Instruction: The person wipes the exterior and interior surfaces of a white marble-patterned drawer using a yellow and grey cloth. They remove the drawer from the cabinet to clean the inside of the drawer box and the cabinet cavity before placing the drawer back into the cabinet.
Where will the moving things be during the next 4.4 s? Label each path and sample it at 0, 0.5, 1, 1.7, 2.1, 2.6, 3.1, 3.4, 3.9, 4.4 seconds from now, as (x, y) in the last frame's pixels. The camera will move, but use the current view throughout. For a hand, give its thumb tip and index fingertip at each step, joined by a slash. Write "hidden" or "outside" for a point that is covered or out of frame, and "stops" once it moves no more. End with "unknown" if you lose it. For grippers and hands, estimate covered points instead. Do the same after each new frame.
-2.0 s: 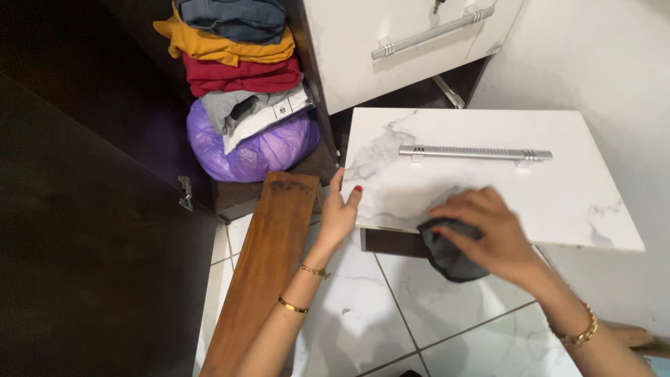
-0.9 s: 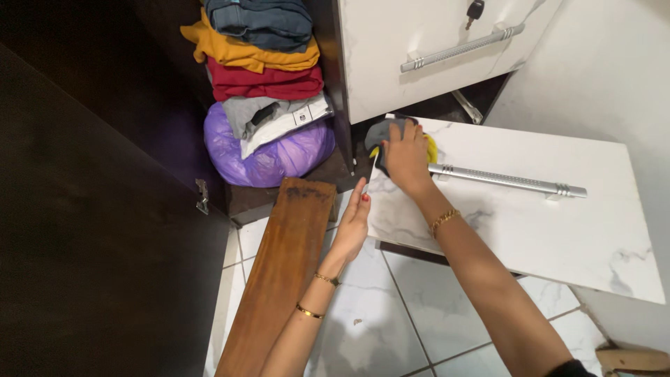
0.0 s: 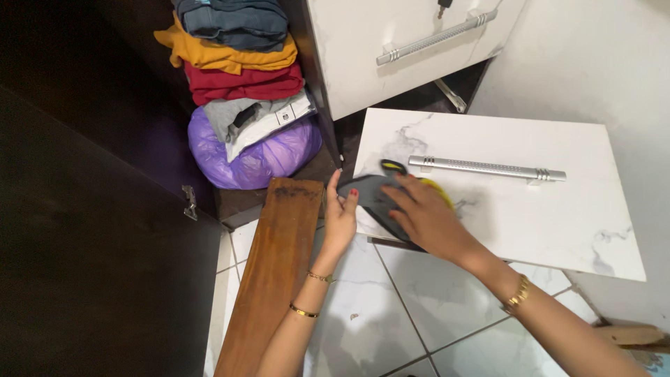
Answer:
white marble-patterned drawer with silver handle: (489, 184) (489, 184) (468, 152) (473, 152) (469, 154) (467, 153) (469, 154) (468, 157) (464, 158) (462, 156)
yellow and grey cloth: (396, 203) (437, 197) (432, 175) (499, 158) (486, 165) (403, 200) (414, 156) (499, 133) (478, 143) (401, 186)
left hand: (355, 195)/(338, 175) (364, 202)/(356, 175) (368, 205)/(350, 178) (374, 194)/(356, 170) (373, 189)/(357, 167) (364, 191)/(352, 170) (372, 190)/(357, 167) (371, 191)/(356, 168) (370, 190)/(353, 170) (362, 192)/(360, 176)
right hand: (393, 214)/(386, 188) (430, 198)/(432, 177) (427, 172)/(425, 158) (480, 142)/(493, 140) (461, 151)/(482, 147) (374, 204)/(381, 195) (407, 145)/(413, 142) (497, 116)/(504, 119) (467, 130)/(472, 122) (382, 212)/(380, 193)

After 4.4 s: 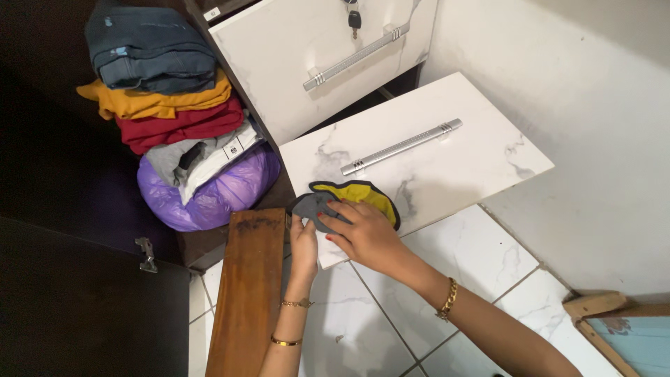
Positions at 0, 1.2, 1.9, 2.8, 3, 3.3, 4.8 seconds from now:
yellow and grey cloth: (343, 207) (352, 213) (464, 161) (417, 196) (352, 217) (325, 193) (426, 164)
left hand: (315, 217)/(312, 201) (315, 213)/(305, 197) (316, 211)/(302, 197) (315, 212)/(301, 199) (305, 210)/(300, 200) (296, 210)/(300, 205) (308, 211)/(305, 201)
right hand: (330, 236)/(325, 218) (338, 244)/(334, 221) (438, 166)/(441, 153) (390, 208)/(401, 203) (336, 237)/(335, 222) (303, 212)/(300, 193) (406, 166)/(415, 154)

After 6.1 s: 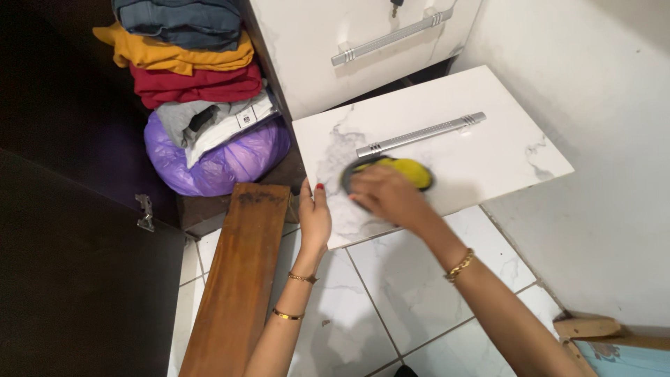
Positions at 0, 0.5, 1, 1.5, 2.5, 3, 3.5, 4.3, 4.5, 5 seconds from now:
white marble-patterned drawer with silver handle: (421, 153) (422, 152) (423, 153) (421, 152) (422, 153) (423, 150) (424, 151) (428, 146) (434, 145) (436, 163)
yellow and grey cloth: (385, 178) (413, 179) (543, 147) (388, 201) (396, 200) (480, 168) (447, 179) (332, 145) (372, 129) (459, 151)
left hand: (319, 189)/(316, 177) (315, 189)/(316, 177) (316, 186)/(315, 175) (316, 187)/(317, 176) (319, 186)/(320, 175) (317, 188)/(317, 177) (318, 187)/(317, 176) (332, 183)/(311, 174) (341, 191)/(316, 179) (333, 188)/(320, 168)
right hand: (352, 197)/(353, 184) (408, 196)/(395, 189) (513, 145)/(518, 137) (369, 227)/(363, 214) (375, 219)/(370, 203) (454, 161)/(448, 146) (415, 180)/(415, 161) (315, 160)/(305, 153) (364, 126)/(352, 123) (438, 166)/(450, 146)

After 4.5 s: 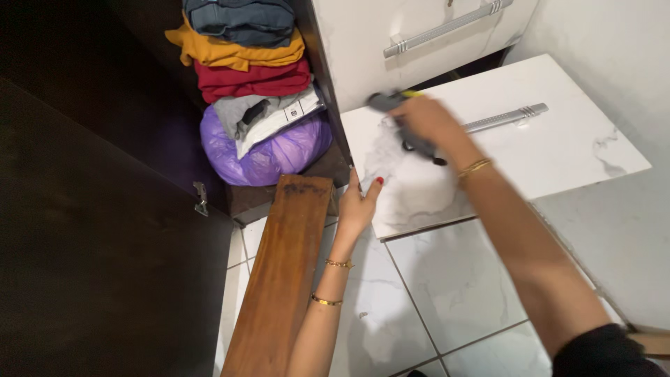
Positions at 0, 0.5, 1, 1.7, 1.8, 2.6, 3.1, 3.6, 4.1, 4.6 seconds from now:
white marble-patterned drawer with silver handle: (478, 141) (481, 159) (510, 179) (480, 198) (465, 199) (449, 197) (457, 164) stops
yellow and grey cloth: (412, 124) (506, 149) (521, 178) (499, 216) (493, 226) (458, 212) (453, 179) (428, 236) (573, 124) (460, 226)
left hand: (380, 184)/(353, 171) (373, 180)/(360, 160) (369, 216)/(353, 176) (385, 186)/(378, 167) (379, 175)/(375, 160) (355, 214)/(355, 200) (371, 134)/(366, 128) (343, 165)/(344, 159) (342, 164)/(347, 162) (344, 164)/(350, 162)
right hand: (405, 121)/(392, 117) (483, 163)/(496, 143) (495, 178)/(522, 164) (479, 209)/(504, 209) (467, 217)/(502, 220) (449, 191)/(451, 193) (443, 181)/(463, 160) (415, 268)/(415, 244) (561, 138)/(567, 127) (458, 253)/(457, 237)

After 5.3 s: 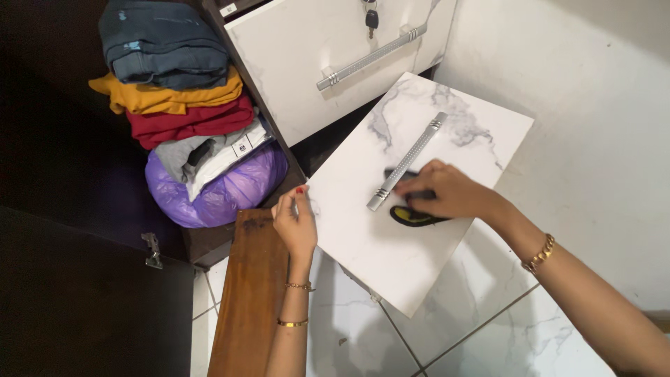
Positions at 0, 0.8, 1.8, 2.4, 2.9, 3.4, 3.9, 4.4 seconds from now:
white marble-patterned drawer with silver handle: (408, 178) (410, 177) (414, 171) (413, 174) (414, 170) (416, 170) (414, 161) (407, 157)
yellow and grey cloth: (417, 199) (474, 143) (311, 213) (398, 278) (322, 208) (350, 238) (372, 222) (357, 206)
left hand: (299, 192)/(306, 189) (301, 192)/(307, 188) (274, 199)/(287, 186) (290, 205)/(299, 199) (281, 206)/(300, 196) (288, 195)/(296, 190) (298, 201)/(295, 194) (373, 261)/(337, 224)
right hand: (413, 205)/(400, 192) (469, 141)/(474, 131) (300, 224)/(298, 212) (392, 314)/(390, 304) (308, 221)/(306, 208) (335, 257)/(332, 246) (354, 232)/(350, 221) (338, 234)/(340, 218)

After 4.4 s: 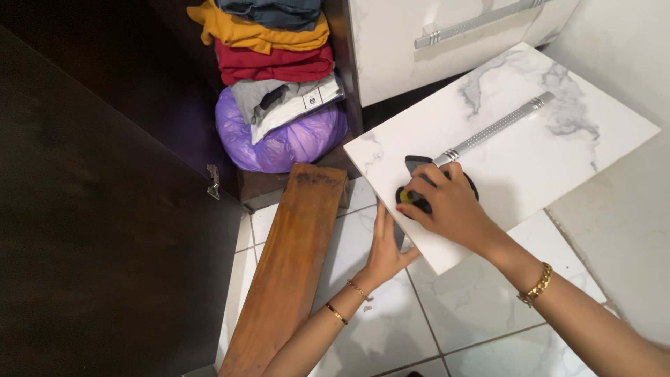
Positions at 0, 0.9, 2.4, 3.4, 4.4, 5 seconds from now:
yellow and grey cloth: (431, 185) (410, 171) (430, 204) (443, 215) (504, 193) (582, 167)
left hand: (425, 247)/(396, 201) (410, 234)/(375, 174) (406, 233)/(370, 168) (404, 235)/(375, 170) (410, 229)/(379, 167) (415, 228)/(382, 167)
right hand: (403, 209)/(409, 194) (394, 194)/(390, 189) (419, 232)/(413, 224) (439, 248)/(428, 238) (506, 228)/(494, 215) (568, 197)/(572, 184)

